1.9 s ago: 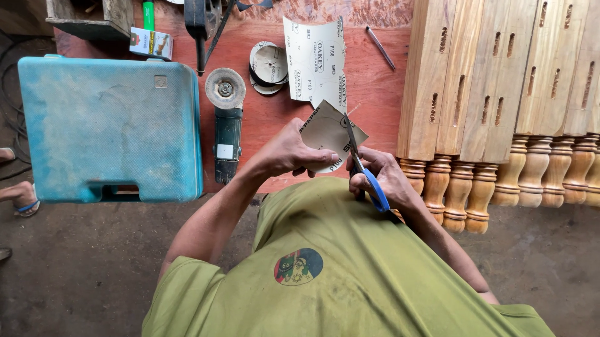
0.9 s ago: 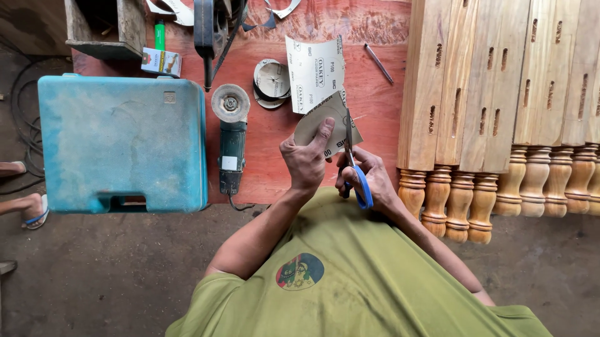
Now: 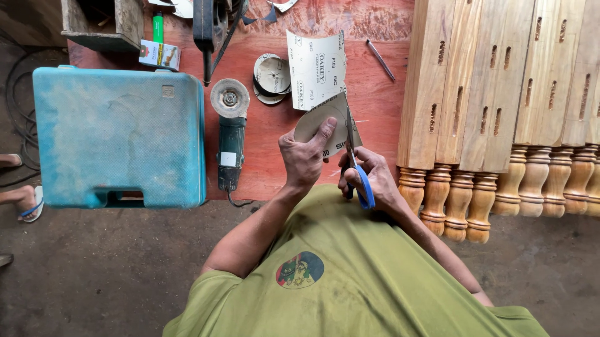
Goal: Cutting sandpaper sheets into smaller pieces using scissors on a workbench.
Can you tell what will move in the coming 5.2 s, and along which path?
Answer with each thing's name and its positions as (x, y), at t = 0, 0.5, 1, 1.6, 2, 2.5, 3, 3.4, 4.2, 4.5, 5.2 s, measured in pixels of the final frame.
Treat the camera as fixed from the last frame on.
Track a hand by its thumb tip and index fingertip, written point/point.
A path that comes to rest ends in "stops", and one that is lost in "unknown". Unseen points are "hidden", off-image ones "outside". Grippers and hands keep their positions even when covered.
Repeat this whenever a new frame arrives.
sandpaper disc piece: (327, 127) (327, 130) (327, 132) (327, 133) (326, 134) (319, 120) (330, 132) (328, 134) (326, 135) (327, 136) (327, 140)
left hand: (334, 117)/(330, 126) (338, 122)/(333, 135) (340, 123)/(333, 135) (340, 121)/(331, 133) (341, 121)/(332, 132) (331, 109)/(322, 121) (344, 128)/(332, 137) (342, 131)/(329, 142) (348, 126)/(332, 136) (344, 134)/(329, 144) (347, 139)/(332, 146)
right hand: (344, 175)/(338, 166) (344, 174)/(341, 169) (343, 175)/(343, 171) (346, 177)/(344, 168) (344, 177)/(342, 168) (354, 181)/(339, 163) (352, 170)/(345, 158) (348, 171)/(346, 165) (345, 174)/(347, 168) (348, 175)/(347, 167) (348, 179)/(348, 170)

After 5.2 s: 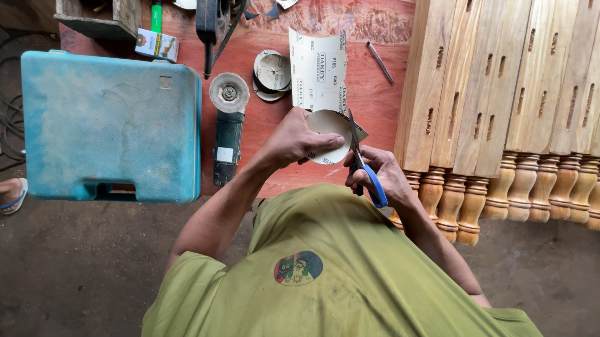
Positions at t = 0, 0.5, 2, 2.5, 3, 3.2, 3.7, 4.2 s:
blue-handled scissors: (358, 158) (357, 159) (358, 164) (358, 166) (356, 168) (354, 166) (340, 159) (299, 163)
sandpaper disc piece: (329, 137) (327, 137) (324, 146) (323, 150) (321, 153) (320, 162) (283, 148) (223, 152)
curved sandpaper offcut strip: hidden hidden hidden hidden hidden hidden (307, 159) (293, 185)
left hand: (349, 137)/(334, 143) (340, 139)/(329, 144) (337, 157)/(326, 153) (337, 162)/(323, 158) (336, 168)/(326, 156) (327, 172)/(318, 166) (284, 154)/(282, 151) (217, 156)/(217, 153)
right hand: (348, 177)/(347, 168) (346, 175)/(347, 172) (347, 181)/(351, 177) (349, 187)/(350, 179) (348, 192)/(347, 180) (339, 183)/(343, 175) (325, 156)/(334, 143) (308, 168)/(302, 160)

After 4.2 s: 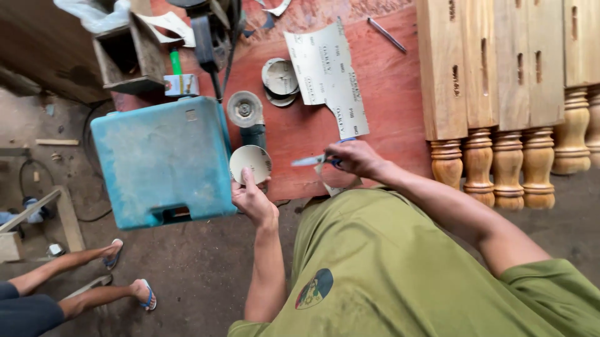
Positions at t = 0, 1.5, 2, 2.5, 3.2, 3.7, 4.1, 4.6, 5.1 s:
blue-handled scissors: (325, 159) (361, 146) (355, 157) (355, 156) (362, 160) (347, 153) (345, 151) (346, 158) (354, 148)
sandpaper disc piece: (250, 165) (318, 111) (319, 115) (320, 115) (328, 126) (327, 113) (323, 112) (328, 123) (297, 109)
left hand: (246, 170)/(245, 167) (319, 117)/(316, 113) (319, 113)/(316, 118) (320, 116)/(317, 120) (317, 131)/(324, 128) (316, 125)/(322, 136) (314, 113)/(316, 121) (319, 122)/(322, 124) (298, 112)/(288, 110)
right hand: (335, 161)/(328, 156) (358, 165)/(352, 158) (355, 171)/(349, 175) (358, 172)/(351, 177) (374, 163)/(366, 190) (337, 177)/(345, 177) (335, 179)/(339, 171) (335, 183)/(339, 176) (340, 169)/(340, 152)

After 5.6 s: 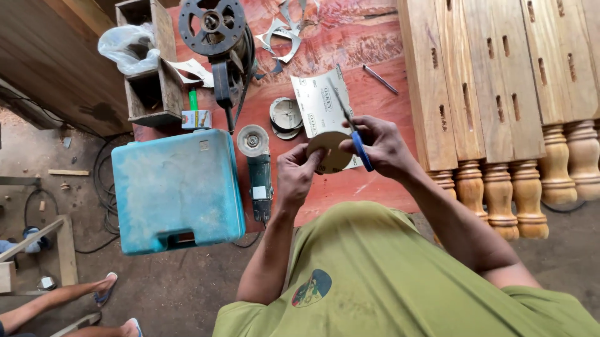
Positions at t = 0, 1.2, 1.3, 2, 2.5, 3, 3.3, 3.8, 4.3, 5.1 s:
blue-handled scissors: (352, 126) (338, 176) (339, 176) (349, 178) (358, 128) (367, 130) (366, 166) (349, 177) stops
sandpaper disc piece: (330, 152) (319, 144) (320, 144) (305, 141) (333, 153) (341, 151) (327, 143) (325, 139) (327, 143) (330, 147)
left hand: (325, 148)/(325, 147) (310, 147)/(315, 147) (310, 149)/(315, 149) (299, 140)/(302, 142) (329, 155)/(329, 160) (332, 151)/(335, 158) (316, 146)/(322, 156) (318, 140)/(319, 148) (318, 145)/(320, 157) (322, 150)/(323, 159)
right hand: (339, 148)/(341, 128) (332, 191)/(329, 186) (333, 191)/(329, 187) (351, 198)/(348, 192) (341, 146)/(348, 134) (350, 144)/(350, 139) (356, 180)/(354, 176) (345, 191)/(343, 194) (339, 196)/(340, 194) (336, 195)/(337, 195)

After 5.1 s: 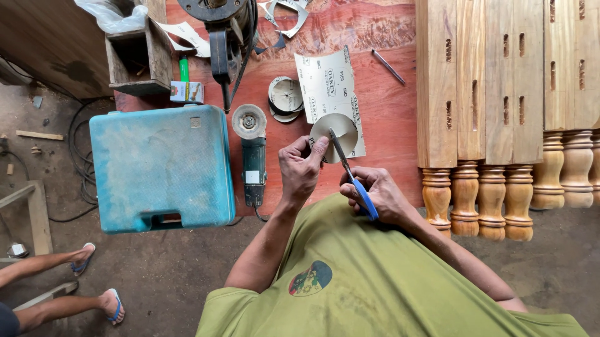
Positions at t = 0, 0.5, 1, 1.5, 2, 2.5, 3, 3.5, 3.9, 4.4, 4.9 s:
blue-handled scissors: (350, 174) (349, 171) (365, 123) (350, 173) stops
sandpaper disc piece: (334, 138) (326, 135) (336, 145) (325, 125) (329, 130) (328, 133) (332, 136) (317, 132) (322, 132) (326, 140) (325, 143)
left hand: (326, 140)/(326, 149) (317, 129)/(315, 127) (344, 148)/(340, 142) (324, 127)/(321, 127) (323, 130)/(326, 137) (319, 135)/(322, 144) (327, 134)/(329, 144) (310, 125)/(310, 127) (317, 130)/(314, 129) (323, 135)/(322, 141) (319, 132)/(317, 130)
right hand: (337, 190)/(337, 188) (343, 196)/(342, 183) (345, 144)/(350, 123) (344, 191)/(340, 183) (342, 186)/(339, 181) (336, 189)/(334, 182) (337, 189)/(337, 184) (344, 194)/(341, 185) (341, 185)/(341, 185) (338, 187)/(338, 186) (338, 191)/(340, 186)

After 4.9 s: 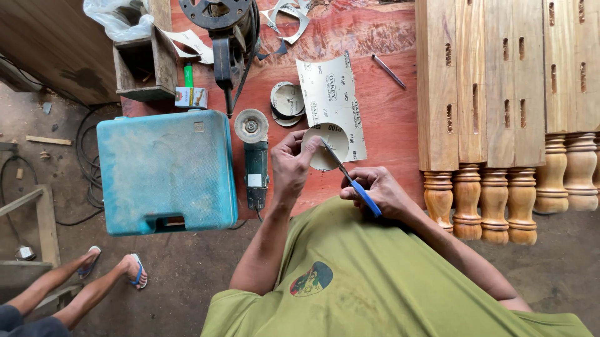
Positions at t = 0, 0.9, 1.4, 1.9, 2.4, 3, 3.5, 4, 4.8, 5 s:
sandpaper disc piece: (325, 146) (320, 134) (326, 139) (328, 141) (310, 126) (320, 134) (324, 139) (325, 141) (316, 130) (319, 131)
left hand: (320, 135)/(318, 133) (312, 130)/(311, 129) (321, 134)/(322, 139) (315, 136)/(317, 139) (313, 135)/(294, 121) (310, 138)/(312, 141) (316, 135)/(319, 145) (315, 139)/(319, 148) (310, 131)/(310, 127) (312, 133)/(310, 130)

